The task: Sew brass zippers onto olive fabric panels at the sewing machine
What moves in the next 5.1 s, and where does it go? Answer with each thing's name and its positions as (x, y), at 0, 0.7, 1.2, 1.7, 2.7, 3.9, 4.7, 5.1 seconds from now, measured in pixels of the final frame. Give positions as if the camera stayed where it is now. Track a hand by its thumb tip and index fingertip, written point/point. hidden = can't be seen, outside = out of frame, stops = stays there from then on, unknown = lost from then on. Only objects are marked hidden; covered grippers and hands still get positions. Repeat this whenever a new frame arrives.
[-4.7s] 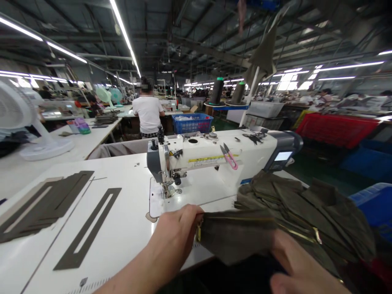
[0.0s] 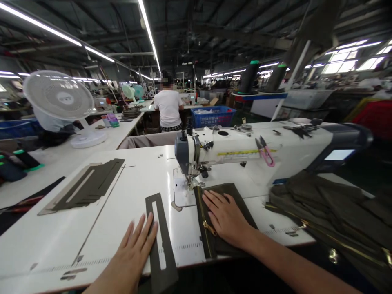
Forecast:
olive fabric panel with brass zipper: (225, 219) (224, 228) (225, 223) (228, 221) (228, 223) (216, 204) stops
slotted olive fabric strip: (160, 241) (177, 249) (203, 228) (206, 223) (208, 222) (196, 205) stops
left hand: (152, 286)/(159, 225) (167, 214)/(178, 205) (191, 206)/(199, 200) (194, 206)/(199, 201) (190, 206)/(200, 199) (190, 197)/(195, 193) stops
right hand: (210, 212)/(201, 198) (210, 218)/(200, 202) (210, 218)/(198, 202) (203, 213)/(195, 195) (206, 211)/(201, 192) (204, 204)/(192, 190) (204, 203)/(193, 188) (203, 202)/(193, 186)

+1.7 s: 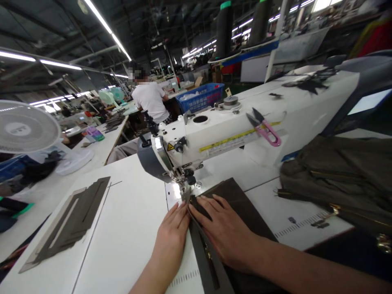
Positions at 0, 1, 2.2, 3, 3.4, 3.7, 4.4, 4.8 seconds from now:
olive fabric panel with brass zipper: (234, 233) (235, 232) (217, 210) (215, 211) (218, 211) (220, 210) (217, 196) (218, 205)
slotted olive fabric strip: (204, 249) (209, 243) (190, 223) (189, 220) (190, 220) (191, 223) (188, 220) (187, 220)
left hand: (189, 222)/(195, 212) (185, 222)/(196, 209) (185, 208)/(190, 200) (184, 206)/(190, 198) (183, 205)/(189, 198) (183, 204)/(189, 197) (183, 215)/(189, 203) (184, 226)/(192, 213)
right hand: (202, 228)/(189, 207) (204, 225)/(195, 201) (203, 212)/(186, 199) (203, 210)/(186, 195) (202, 209)/(186, 194) (200, 208)/(185, 193) (199, 237)/(188, 219) (198, 251)/(191, 247)

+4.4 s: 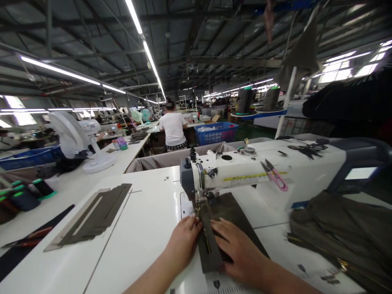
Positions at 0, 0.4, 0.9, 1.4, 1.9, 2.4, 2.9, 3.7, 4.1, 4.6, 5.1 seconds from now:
olive fabric panel with brass zipper: (231, 222) (233, 229) (233, 226) (227, 215) (226, 210) (226, 203) (229, 209) (231, 209) (233, 212) (226, 207) (226, 208)
slotted olive fabric strip: (206, 235) (207, 231) (208, 228) (205, 216) (202, 212) (199, 211) (200, 211) (204, 213) (205, 211) (203, 215) (205, 215)
left hand: (197, 233)/(204, 223) (198, 244)/(206, 233) (202, 237)/(209, 233) (199, 223)/(203, 218) (193, 225)/(202, 218) unknown
right hand: (212, 256)/(204, 236) (214, 265)/(206, 262) (213, 257)/(204, 257) (206, 236)/(201, 239) (209, 227)/(202, 224) (206, 206)/(200, 210) (207, 210)/(204, 212) (212, 205)/(210, 205) (210, 204)/(209, 205) (211, 214)/(209, 214) (214, 234)/(203, 229)

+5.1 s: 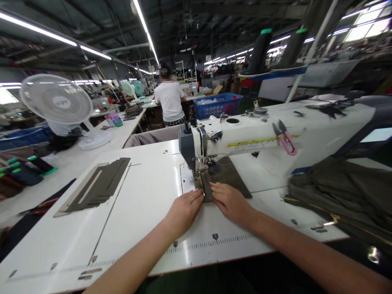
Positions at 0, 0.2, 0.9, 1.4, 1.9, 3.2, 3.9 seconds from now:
olive fabric panel with brass zipper: (225, 176) (227, 175) (225, 172) (226, 169) (224, 168) (223, 166) (228, 201)
slotted olive fabric strip: (204, 183) (204, 182) (204, 180) (203, 177) (201, 176) (199, 174) (222, 176)
left hand: (200, 203)/(205, 197) (200, 202)/(206, 197) (200, 193)/(205, 191) (198, 185)/(202, 185) (198, 181)/(199, 185) (194, 182)/(199, 184) (196, 184)/(198, 184)
right hand: (212, 198)/(202, 195) (212, 197)/(202, 193) (213, 189)/(204, 190) (211, 181)/(204, 184) (209, 178)/(204, 183) (208, 176)/(203, 176) (223, 221)/(216, 200)

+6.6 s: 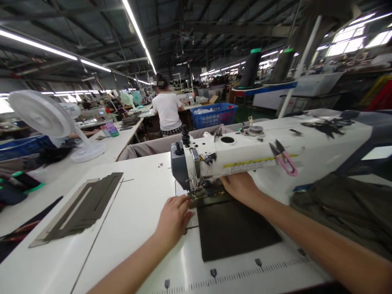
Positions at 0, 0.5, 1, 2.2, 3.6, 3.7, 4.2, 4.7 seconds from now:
olive fabric panel with brass zipper: (236, 225) (232, 229) (231, 227) (229, 223) (210, 258) (211, 259) (226, 220) (231, 239)
slotted olive fabric strip: (216, 194) (221, 194) (223, 192) (222, 190) (237, 235) (237, 236) (226, 221) (202, 244)
left hand: (191, 210)/(194, 206) (189, 204)/(195, 204) (193, 206)/(197, 203) (194, 203)/(195, 204) (210, 227)/(209, 220) (212, 226)/(210, 222) (191, 202)/(190, 205) (191, 244)/(198, 247)
right hand: (216, 175)/(216, 176) (200, 210)/(197, 206) (202, 210)/(198, 198) (203, 205)/(197, 196) (220, 219)/(233, 237) (220, 219)/(234, 236) (184, 241)/(187, 222) unknown

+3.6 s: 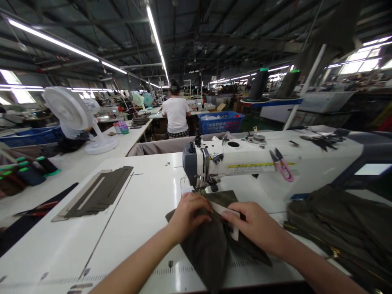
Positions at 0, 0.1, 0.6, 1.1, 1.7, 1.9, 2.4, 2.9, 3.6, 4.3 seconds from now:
olive fabric panel with brass zipper: (211, 241) (212, 241) (226, 213) (230, 228) (232, 228) (234, 224) (229, 224) (228, 223) (228, 218) (227, 215)
slotted olive fabric strip: (236, 225) (236, 224) (226, 214) (205, 229) (206, 227) (208, 227) (208, 229) (209, 229) (207, 224) (208, 224)
left hand: (212, 217)/(212, 211) (214, 216)/(213, 213) (197, 194)/(197, 196) (195, 228)/(201, 232) (199, 214)/(204, 209) (199, 211)/(203, 210) (197, 209)/(205, 205) (198, 209)/(205, 205) (196, 212)/(204, 205) (196, 215)/(203, 210)
right hand: (222, 210)/(232, 225) (222, 209)/(233, 224) (188, 229)/(191, 213) unknown

